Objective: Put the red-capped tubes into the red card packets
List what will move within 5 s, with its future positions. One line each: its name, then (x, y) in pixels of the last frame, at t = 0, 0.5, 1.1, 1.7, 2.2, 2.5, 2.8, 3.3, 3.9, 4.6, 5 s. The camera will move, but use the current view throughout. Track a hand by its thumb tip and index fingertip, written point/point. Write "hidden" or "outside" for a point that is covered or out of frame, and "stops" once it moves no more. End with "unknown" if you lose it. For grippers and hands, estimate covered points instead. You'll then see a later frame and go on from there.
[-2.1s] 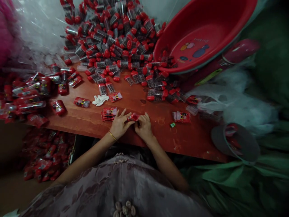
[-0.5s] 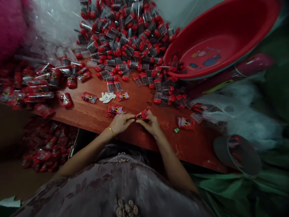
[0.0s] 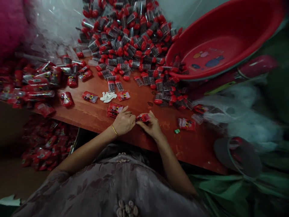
red card packet with tube: (143, 118) (142, 115) (142, 120) (132, 113) (47, 94) (62, 104) stops
red card packet: hidden hidden hidden hidden hidden (115, 110) (116, 110) (117, 105) (124, 110) (125, 109) (122, 109)
red-capped tube: hidden hidden hidden hidden hidden (147, 106) (147, 106) (147, 106) (147, 106) (146, 109) (138, 110)
red-capped tube: hidden hidden hidden hidden (159, 101) (155, 112) stops
red-capped tube: hidden hidden hidden hidden (161, 98) (158, 108) stops
left hand: (135, 119)/(134, 122) (135, 118)/(134, 121) (134, 120)/(134, 123) (134, 115)/(133, 111) (58, 95)/(48, 90) (101, 108)/(96, 100) (115, 117)/(115, 110) unknown
right hand: (136, 122)/(137, 119) (136, 120)/(138, 119) (138, 122)/(136, 119) (142, 119)/(142, 112) (147, 103)/(154, 96) (123, 110)/(123, 104) (119, 110)/(117, 108) (126, 108)/(123, 106) (129, 106)/(126, 112) (150, 112)/(144, 103) (139, 112)/(139, 106)

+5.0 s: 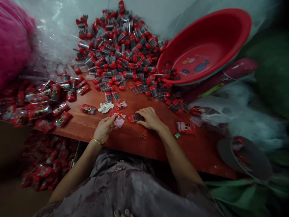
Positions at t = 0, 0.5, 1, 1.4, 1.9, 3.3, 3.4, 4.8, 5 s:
red card packet: (119, 120) (121, 119) (124, 121) (124, 117) (122, 117) (77, 117) stops
red card packet: hidden hidden hidden hidden hidden (117, 118) (117, 118) (133, 110) (135, 111)
red-capped tube: (135, 118) (139, 125) (135, 129) (136, 127) (132, 126) hidden hidden hidden hidden
left hand: (118, 115)/(115, 119) (120, 114)/(119, 118) (123, 117)/(124, 116) (129, 122)/(126, 118) (131, 119)/(130, 121) (96, 117)/(101, 116) (102, 117)/(104, 117) (126, 113)/(122, 105) (125, 111)/(122, 101)
right hand: (137, 120)/(136, 114) (140, 129)/(140, 121) (135, 135)/(134, 125) (134, 131)/(134, 123) (130, 127)/(130, 119) (129, 120)/(128, 113) (123, 118)/(121, 113) (139, 112)/(137, 120) (140, 113)/(137, 120)

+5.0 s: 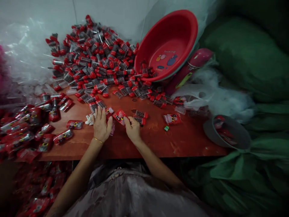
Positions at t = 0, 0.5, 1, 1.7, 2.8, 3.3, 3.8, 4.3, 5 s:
red card packet: (120, 116) (114, 121) (116, 125) (118, 130) (120, 132) (118, 134) (122, 130) (119, 130) (121, 130)
red-capped tube: (140, 121) (138, 120) (139, 127) (134, 140) (136, 138) (133, 145) (132, 129) (132, 126) (136, 140)
left hand: (111, 118)/(106, 109) (117, 120)/(116, 120) (119, 121)/(118, 124) (120, 123)/(120, 127) (123, 128)/(122, 130) (121, 127)/(122, 130) (125, 128)/(124, 131) (120, 126)/(117, 130) (121, 128)/(120, 132)
right hand: (125, 117)/(125, 124) (131, 123)/(133, 119) (137, 130)/(143, 131) (133, 142)/(133, 139) (134, 140)/(134, 139) (133, 148)/(133, 145) (133, 131)/(133, 131) (134, 128)/(133, 128) (137, 139)/(137, 140)

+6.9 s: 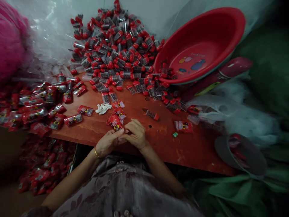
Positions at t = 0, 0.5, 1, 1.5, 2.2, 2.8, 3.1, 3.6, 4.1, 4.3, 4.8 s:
red card packet: (116, 123) (68, 115) stops
red card packet: hidden (116, 120) (122, 117) (127, 116) (132, 118) (129, 121) (131, 122) (128, 121) (122, 120) (126, 120) (124, 120)
red-capped tube: (152, 115) (152, 115) (152, 115) (152, 115) (147, 115) (145, 120) (148, 133) (141, 130) (138, 129) (138, 126) (136, 129)
left hand: (125, 129)/(128, 131) (78, 113)/(88, 112) (125, 120)/(121, 113) (132, 116)/(131, 117) (135, 115)/(130, 117) (130, 117)/(127, 121) (132, 118)/(130, 120) (136, 123)/(133, 124) (134, 122)/(135, 123) (136, 122)/(137, 125) (136, 124)/(137, 124)
right hand: (118, 133)/(123, 131) (126, 117)/(126, 111) (129, 118)/(125, 116) (133, 116)/(130, 119) (145, 118)/(147, 114) (145, 123)/(146, 122) (151, 133)/(149, 132) (144, 131)/(142, 129) (136, 129)/(135, 128) (137, 127)/(134, 125) (133, 130)/(131, 128)

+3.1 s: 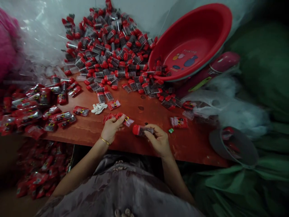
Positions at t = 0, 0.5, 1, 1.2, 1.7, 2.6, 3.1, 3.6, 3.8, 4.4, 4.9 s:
red card packet: (126, 120) (123, 119) (117, 119) (121, 119) (119, 119) (116, 117) (114, 121) (59, 112) (52, 111) hidden hidden
red-capped tube: (143, 130) (136, 128) (133, 127) (133, 124) (131, 127) (126, 123) hidden hidden hidden hidden hidden
left hand: (126, 116)/(125, 118) (130, 121)/(128, 122) (129, 120)/(130, 121) (131, 120)/(132, 123) (130, 122)/(131, 122) (124, 119)/(128, 119) (121, 123)/(127, 126) (57, 112)/(64, 111) (45, 109)/(62, 108) (60, 114)/(71, 113) (107, 123)/(104, 117)
right hand: (146, 131)/(144, 129) (139, 129)/(137, 127) (131, 127)/(130, 126) (132, 125)/(129, 123) (128, 128)/(126, 127) (126, 125)/(122, 123) (115, 127)/(122, 128) (168, 94)/(176, 93) (156, 97)/(164, 94) (119, 119)/(118, 114) (116, 121)/(113, 121)

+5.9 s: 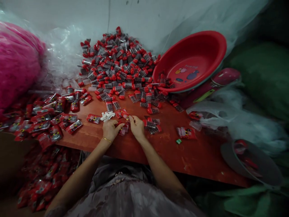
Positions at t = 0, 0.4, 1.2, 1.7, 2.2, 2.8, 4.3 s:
red card packet: (123, 115) (125, 116) (126, 126) (130, 127) (131, 132) (131, 128) (134, 134)
red-capped tube: (150, 125) (150, 125) (148, 122) (146, 139) (142, 145) (140, 139) hidden
left hand: (123, 123)/(119, 127) (125, 121)/(123, 115) (129, 122)/(125, 127) (132, 126)/(129, 128) (132, 127)/(131, 129) (136, 134)/(134, 132) (138, 141)/(135, 145)
right hand: (130, 116)/(127, 119) (131, 116)/(128, 117) (151, 127)/(150, 122) (151, 141)/(147, 139) (149, 145)/(144, 144) (144, 141)/(141, 138) (134, 128)/(135, 130)

